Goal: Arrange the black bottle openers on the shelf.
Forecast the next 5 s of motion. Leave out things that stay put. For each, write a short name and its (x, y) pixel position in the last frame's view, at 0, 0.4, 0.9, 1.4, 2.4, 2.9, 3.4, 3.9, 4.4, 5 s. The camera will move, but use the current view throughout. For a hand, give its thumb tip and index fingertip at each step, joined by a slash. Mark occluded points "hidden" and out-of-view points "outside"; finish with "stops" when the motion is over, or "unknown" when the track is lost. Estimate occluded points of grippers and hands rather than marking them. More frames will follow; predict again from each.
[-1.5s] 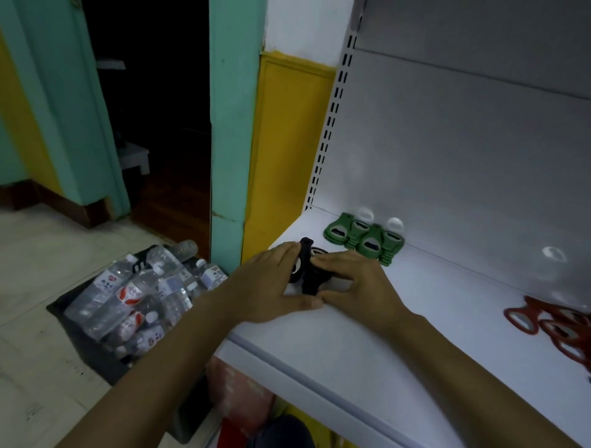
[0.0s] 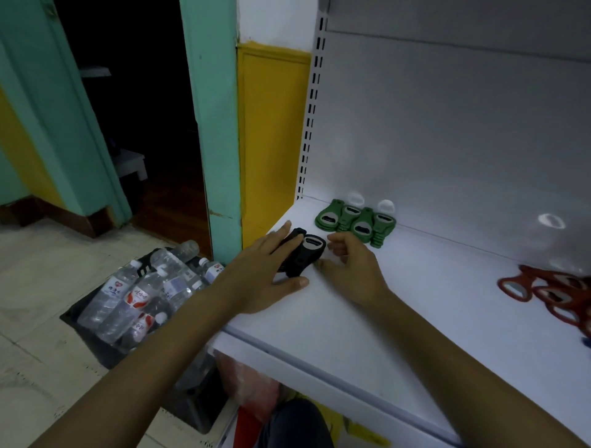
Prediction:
left hand: (307, 279)/(301, 229) (475, 328)/(491, 269) outside outside outside outside outside outside outside outside
right hand: (318, 258)/(325, 238) (489, 322)/(477, 294) outside outside outside outside outside outside outside outside

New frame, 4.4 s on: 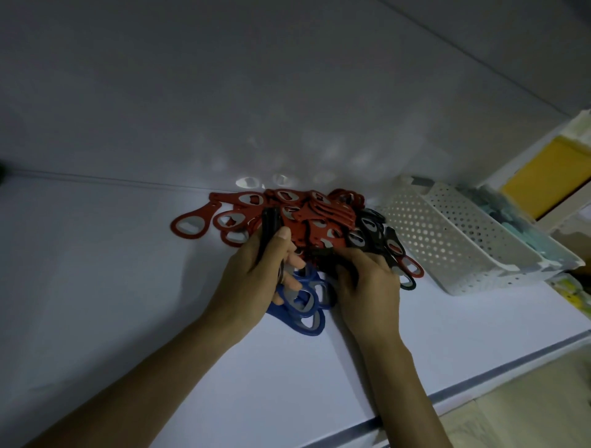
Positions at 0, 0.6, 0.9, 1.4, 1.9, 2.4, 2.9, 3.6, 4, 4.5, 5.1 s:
stack of black bottle openers: (271, 233) (264, 236) (265, 238) (283, 248) (279, 246) (278, 299) hidden hidden outside outside outside
left hand: (284, 232)/(297, 251) (285, 237)/(290, 245) (283, 240)/(290, 250) (326, 252)/(313, 260) (306, 238)/(306, 236) (298, 310)/(316, 290) outside unknown
right hand: (343, 269)/(333, 248) (329, 253)/(312, 242) (344, 261)/(343, 245) (352, 245)/(331, 249) (362, 238)/(356, 240) (250, 254)/(227, 238) outside outside outside outside (333, 280)/(322, 281)

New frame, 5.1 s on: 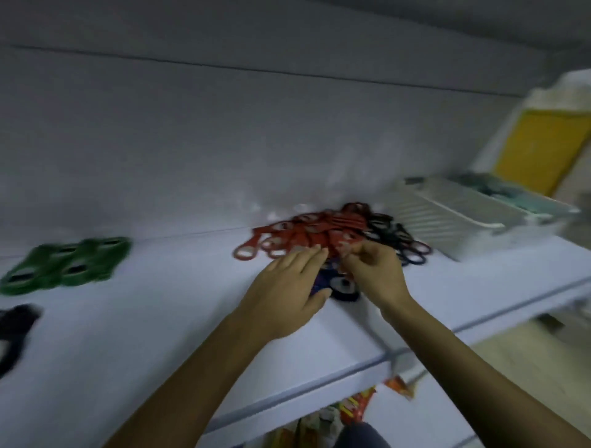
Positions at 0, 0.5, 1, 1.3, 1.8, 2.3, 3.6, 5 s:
stack of black bottle openers: hidden (363, 258) (356, 249) (333, 236) (347, 247) (329, 230) (320, 231) (336, 238)
left hand: (329, 285)/(327, 242) (351, 263)/(352, 246) (335, 264)/(344, 239) (332, 237)/(335, 233) (353, 242)/(347, 242) (341, 225)/(341, 224) (337, 231)/(344, 220) (359, 244)/(357, 239)
right hand: (348, 260)/(341, 262) (358, 269)/(366, 247) (379, 244)/(365, 237) (368, 259)/(356, 252) (353, 258)/(344, 252) (364, 261)/(364, 268) (382, 258)/(390, 257) (367, 233)/(356, 238)

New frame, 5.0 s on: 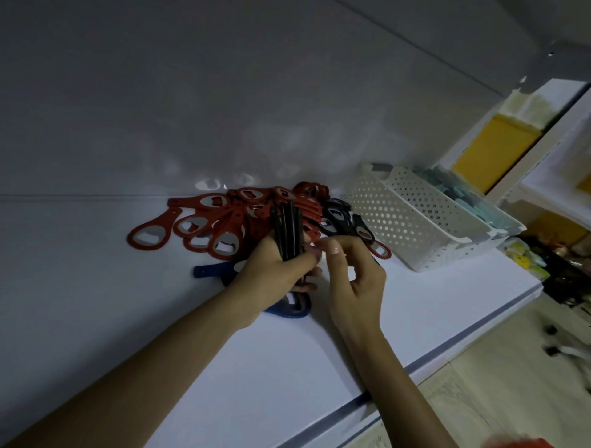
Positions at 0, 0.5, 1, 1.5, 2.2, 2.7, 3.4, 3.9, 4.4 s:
stack of black bottle openers: (289, 236) (312, 234) outside hidden outside outside outside hidden hidden
left hand: (319, 250)/(316, 241) (309, 268)/(324, 253) outside unknown
right hand: (333, 241)/(316, 243) (298, 217)/(272, 211) outside unknown

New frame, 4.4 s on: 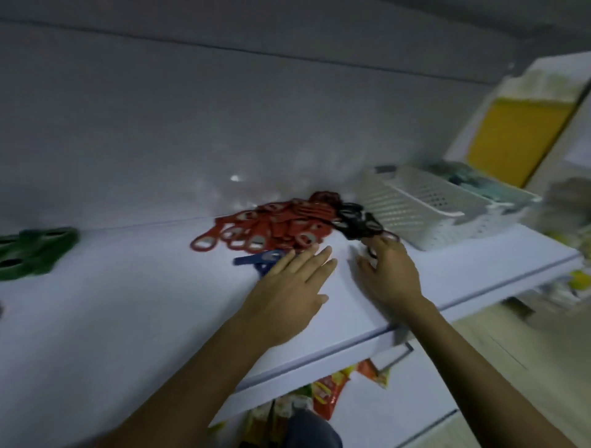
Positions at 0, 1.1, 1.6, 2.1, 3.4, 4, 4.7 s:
stack of black bottle openers: hidden (306, 231) (309, 230) (310, 230) (312, 224) (315, 225) (322, 229)
left hand: (326, 294)/(334, 256) (307, 220)/(322, 220) (313, 217)/(324, 219) (312, 212)/(325, 218) (318, 209)/(328, 214) (314, 216)/(324, 214) (331, 222)/(330, 214)
right hand: (360, 258)/(364, 247) (337, 228)/(345, 239) (339, 233)/(349, 240) (359, 204)/(358, 202) (367, 201)/(363, 205) (360, 220)/(353, 215) (326, 208)/(328, 203)

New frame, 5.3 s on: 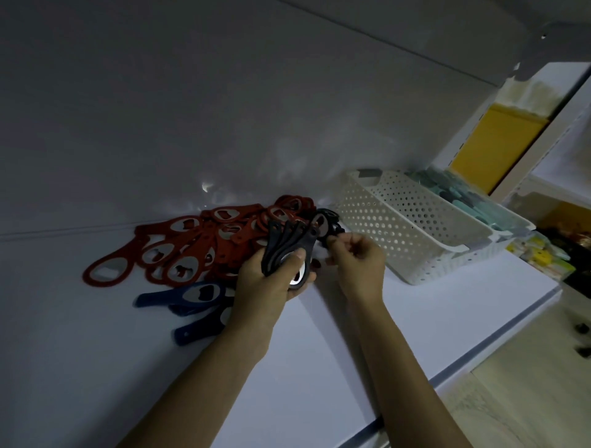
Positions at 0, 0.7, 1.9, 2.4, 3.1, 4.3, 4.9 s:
stack of black bottle openers: (289, 252) (294, 251) hidden hidden outside outside hidden
left hand: (300, 250)/(303, 242) (308, 261)/(302, 234) outside unknown
right hand: (333, 241)/(333, 242) (316, 227)/(310, 230) outside outside outside outside (360, 294)/(359, 273)

